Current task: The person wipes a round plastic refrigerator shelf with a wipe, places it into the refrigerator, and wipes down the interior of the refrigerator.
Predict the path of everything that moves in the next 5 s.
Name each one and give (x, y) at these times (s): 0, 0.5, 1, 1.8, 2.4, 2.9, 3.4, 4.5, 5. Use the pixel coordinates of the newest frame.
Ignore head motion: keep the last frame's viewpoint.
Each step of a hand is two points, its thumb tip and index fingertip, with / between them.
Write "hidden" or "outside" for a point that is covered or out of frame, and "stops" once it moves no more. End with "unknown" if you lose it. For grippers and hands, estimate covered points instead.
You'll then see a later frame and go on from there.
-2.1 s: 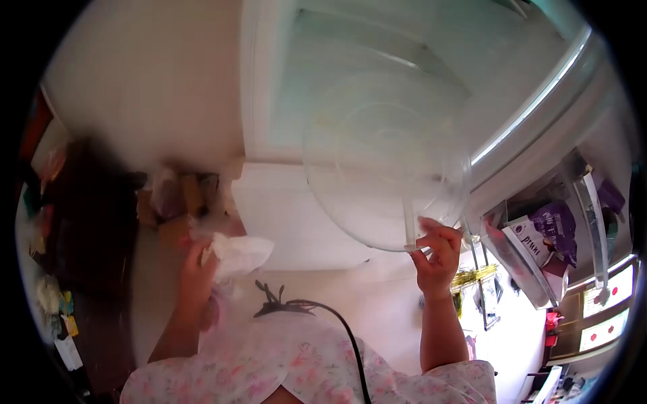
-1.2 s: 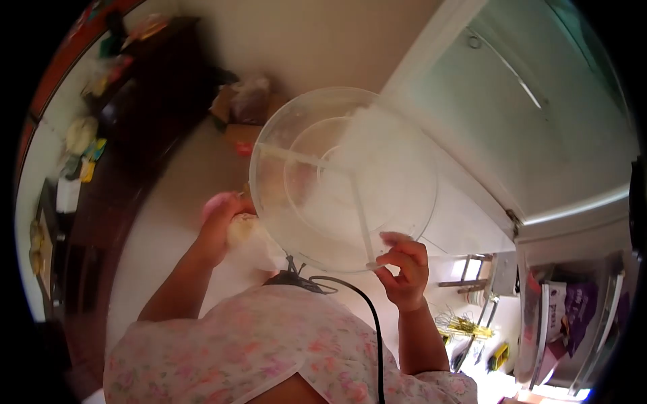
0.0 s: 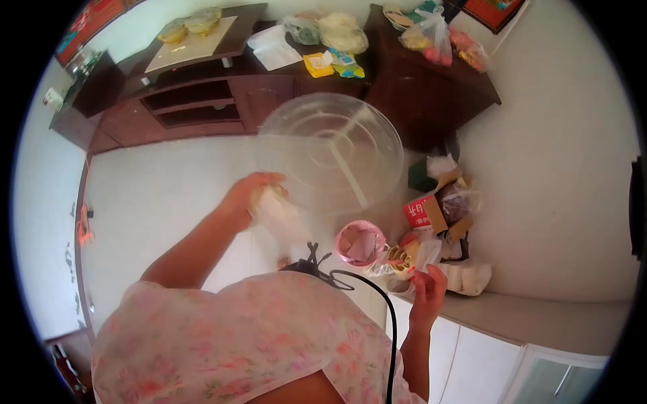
round clear plastic shelf: (331, 153) (315, 74) (378, 72) (414, 203) (419, 221) (425, 227) (409, 221) (424, 238) (427, 216)
crumpled white wipe: (276, 212) (270, 124) (323, 107) (443, 225) (446, 226) (416, 186) (416, 200) (415, 208) (398, 198)
left hand: (267, 179)/(284, 180) (255, 93)/(269, 97) (332, 84)/(340, 87) (375, 180)/(385, 183) (385, 197)/(393, 200) (389, 204)/(391, 208) (382, 192)/(391, 198) (393, 202)/(402, 203) (396, 196)/(405, 194)
right hand: (420, 279)/(429, 267) (403, 183)/(405, 174) (327, 106)/(328, 99) (434, 228)/(447, 227) (444, 237)/(453, 231) (418, 190)/(422, 182) (421, 208)/(421, 199) (416, 210)/(434, 204) (398, 207)/(407, 192)

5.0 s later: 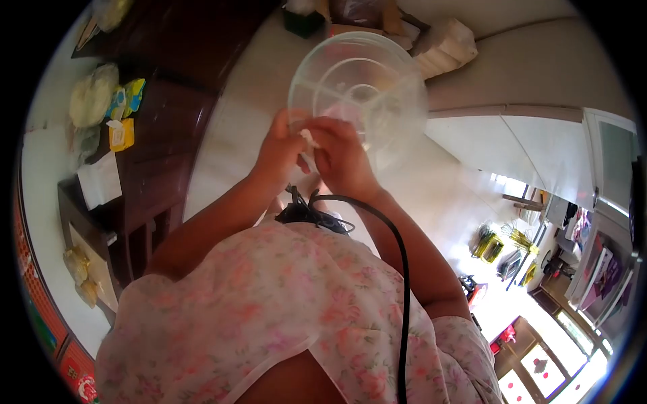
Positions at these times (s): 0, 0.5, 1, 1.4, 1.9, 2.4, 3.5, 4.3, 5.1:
round clear plastic shelf: (358, 103) (312, 107) (318, 116) (327, 121) (342, 120) (366, 124) (347, 127) (336, 100) (364, 98)
crumpled white wipe: (307, 146) (341, 138) (367, 151) (354, 144) (362, 118) (390, 118) (382, 109) (353, 131) (367, 125)
left hand: (304, 141)/(308, 116) (281, 137)/(273, 111) (301, 131)/(289, 112) (303, 137)/(294, 116) (311, 147)/(310, 122) (334, 154)/(328, 128) (307, 162)/(306, 135) (298, 131)/(291, 105) (307, 123)/(314, 93)
right hand: (320, 148)/(304, 130) (326, 166)/(320, 162) (377, 144)/(379, 136) (357, 147)/(354, 144) (366, 121)/(365, 111) (397, 107)/(396, 111) (382, 122)/(382, 111) (356, 139)/(357, 132) (381, 132)/(380, 121)

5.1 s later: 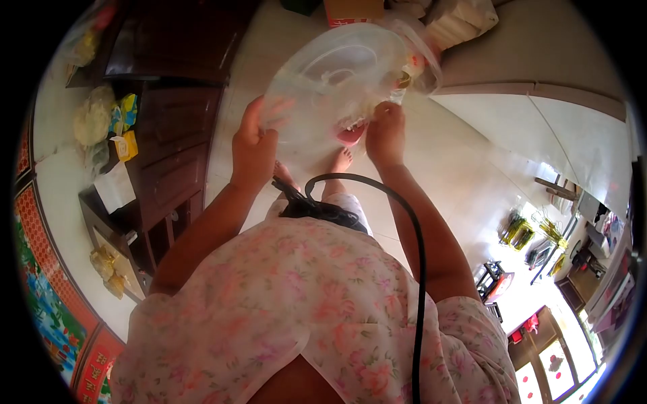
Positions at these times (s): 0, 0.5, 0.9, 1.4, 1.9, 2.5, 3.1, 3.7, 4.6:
round clear plastic shelf: (336, 89) (354, 73) (364, 63) (363, 70) (355, 71) (362, 63) (369, 63) (357, 74) (348, 58)
crumpled white wipe: (357, 114) (369, 95) (365, 95) (368, 98) (353, 120) (331, 112) (345, 117) (401, 80) (358, 134)
left hand: (269, 130)/(273, 93) (279, 119)/(282, 84) (275, 112)/(283, 77) (279, 115)/(280, 77) (276, 109)/(277, 76) (283, 107)/(281, 76) (283, 102)/(284, 77) (294, 110)/(288, 84) (283, 92)/(274, 66)
right hand: (374, 121)/(372, 108) (369, 116)/(362, 102) (362, 114)/(354, 102) (358, 121)/(358, 109) (361, 128)/(357, 117) (338, 127)/(333, 110) (350, 134)/(344, 121) (400, 89)/(410, 73) (363, 135)/(360, 125)

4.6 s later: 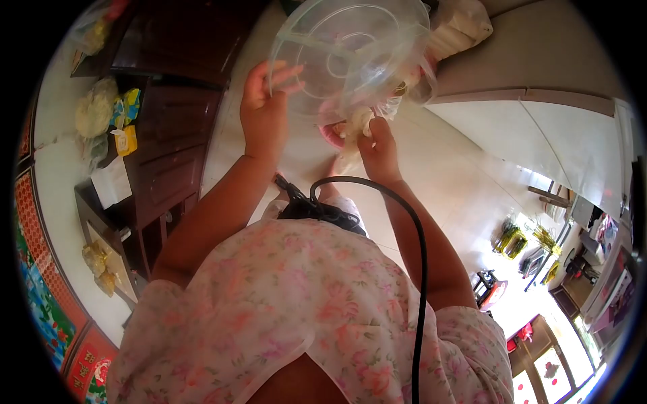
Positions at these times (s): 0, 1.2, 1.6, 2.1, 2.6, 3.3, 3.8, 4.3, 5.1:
round clear plastic shelf: (350, 59) (333, 84) (335, 102) (328, 129) (324, 130) (324, 148) (325, 152) (321, 141) (328, 144)
crumpled white wipe: (356, 133) (369, 79) (316, 63) (337, 121) (354, 122) (341, 92) (385, 126) (389, 121) (346, 101)
left hand: (288, 87)/(281, 63) (280, 116)/(276, 89) (286, 118)/(291, 90) (272, 104)/(282, 95) (281, 96)/(289, 88) (291, 101)/(300, 92) (289, 112)/(298, 99) (277, 100)/(288, 87) (281, 111)/(290, 97)
right hand: (360, 135)/(358, 125) (362, 78)/(369, 67) (325, 77)/(312, 58) (356, 121)/(337, 111) (365, 130)/(356, 127) (352, 89)/(349, 76) (378, 126)/(394, 120) (391, 120)/(404, 114) (361, 106)/(356, 96)

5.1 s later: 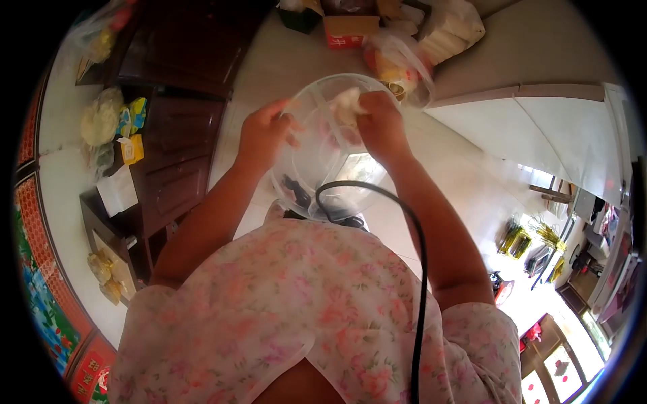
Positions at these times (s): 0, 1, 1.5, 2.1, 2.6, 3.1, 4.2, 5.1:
round clear plastic shelf: (334, 146) (354, 143) (361, 143) (357, 134) (352, 120) (346, 121) (353, 117) (356, 94)
crumpled white wipe: (349, 105) (358, 89) (367, 89) (368, 125) (428, 109) (391, 113) (380, 144) (405, 100)
left hand: (288, 116)/(296, 102) (318, 116)/(319, 98) (338, 116)/(333, 98) (326, 105)/(326, 85) (303, 90)/(308, 66) (308, 95)/(323, 68) (308, 98)/(339, 79) (297, 73)/(291, 45)
right hand: (363, 110)/(358, 100) (350, 91)/(361, 85) (355, 89)/(374, 89) (364, 129)/(376, 119) (429, 109)/(435, 97) (397, 121)/(394, 107) (382, 134)/(381, 121) (400, 98)/(402, 97)

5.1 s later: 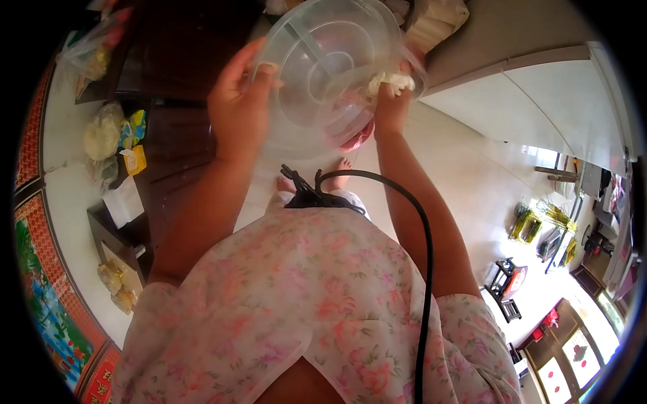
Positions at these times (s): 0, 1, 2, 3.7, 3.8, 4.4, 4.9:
round clear plastic shelf: (330, 76) (314, 65) (325, 91) (315, 93) (316, 96) (341, 81) (362, 95)
crumpled white wipe: (390, 84) (339, 131) (431, 103) (434, 144) (449, 117) (333, 72) (266, 50)
left hand: (270, 63)/(264, 40) (245, 73)/(246, 55) (265, 98)/(267, 76) (258, 118)/(254, 108) (263, 118)/(257, 112) (308, 123)/(312, 97) (316, 131)/(322, 104)
right hand: (384, 82)/(387, 82) (331, 126)/(328, 119) (414, 102)/(420, 105) (420, 139)/(420, 128) (421, 130)/(424, 114) (325, 113)/(315, 69) (311, 90)/(289, 54)

